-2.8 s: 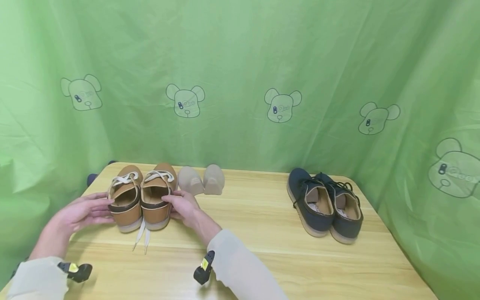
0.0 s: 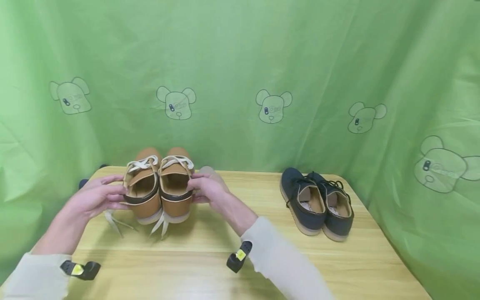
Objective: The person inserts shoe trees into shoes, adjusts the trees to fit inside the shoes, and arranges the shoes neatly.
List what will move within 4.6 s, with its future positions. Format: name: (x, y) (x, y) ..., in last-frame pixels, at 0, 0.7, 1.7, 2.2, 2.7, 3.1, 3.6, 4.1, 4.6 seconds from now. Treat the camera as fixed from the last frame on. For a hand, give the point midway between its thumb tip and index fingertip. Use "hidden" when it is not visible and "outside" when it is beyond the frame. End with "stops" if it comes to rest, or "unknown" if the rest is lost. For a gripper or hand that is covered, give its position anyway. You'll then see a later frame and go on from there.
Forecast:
brown left shoe with white laces: (143, 186) (203, 187) (228, 213) stops
brown right shoe with white laces: (176, 185) (234, 189) (258, 216) stops
left hand: (143, 184) (203, 183) (229, 208) (226, 209) stops
right hand: (201, 182) (258, 189) (284, 218) (287, 216) (287, 216) (286, 215) (286, 211) (276, 203) (272, 214)

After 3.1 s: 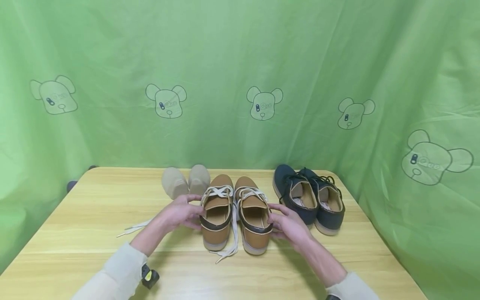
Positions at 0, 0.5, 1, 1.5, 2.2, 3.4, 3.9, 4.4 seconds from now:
left hand: (217, 205) (217, 205) (217, 205) (217, 205) (218, 205) (200, 176) (190, 172) (205, 169)
right hand: (280, 211) (279, 207) (269, 200) (265, 211) stops

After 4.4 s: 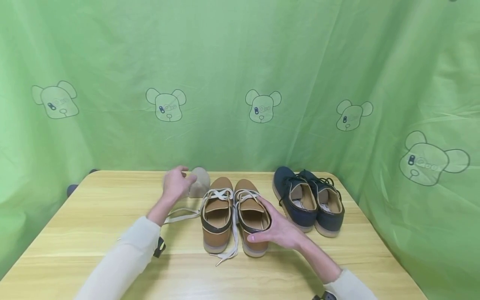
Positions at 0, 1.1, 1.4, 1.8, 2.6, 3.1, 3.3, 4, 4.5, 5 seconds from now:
beige shoe tree insert: (200, 182) (201, 179) (201, 179) (201, 178) (202, 180) (201, 177) (205, 176) (225, 182) (241, 196) (246, 211)
left hand: (204, 172) (215, 181) (214, 182) (214, 182) (212, 179) (209, 178) (210, 177) (230, 182) (244, 195) (247, 205)

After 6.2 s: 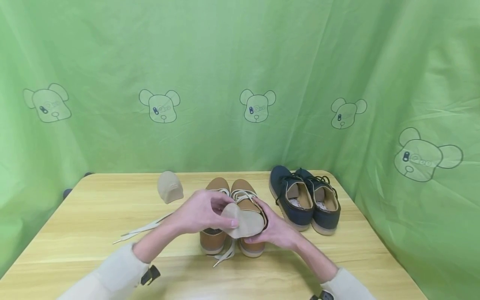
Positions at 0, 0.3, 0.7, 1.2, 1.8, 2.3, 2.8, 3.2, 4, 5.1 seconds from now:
beige shoe tree insert: (243, 222) (247, 222) (249, 220) (250, 216) stops
left hand: (249, 214) (254, 215) (256, 212) (258, 208) (263, 209) (263, 210) (259, 210) (261, 210) (261, 209) (262, 201)

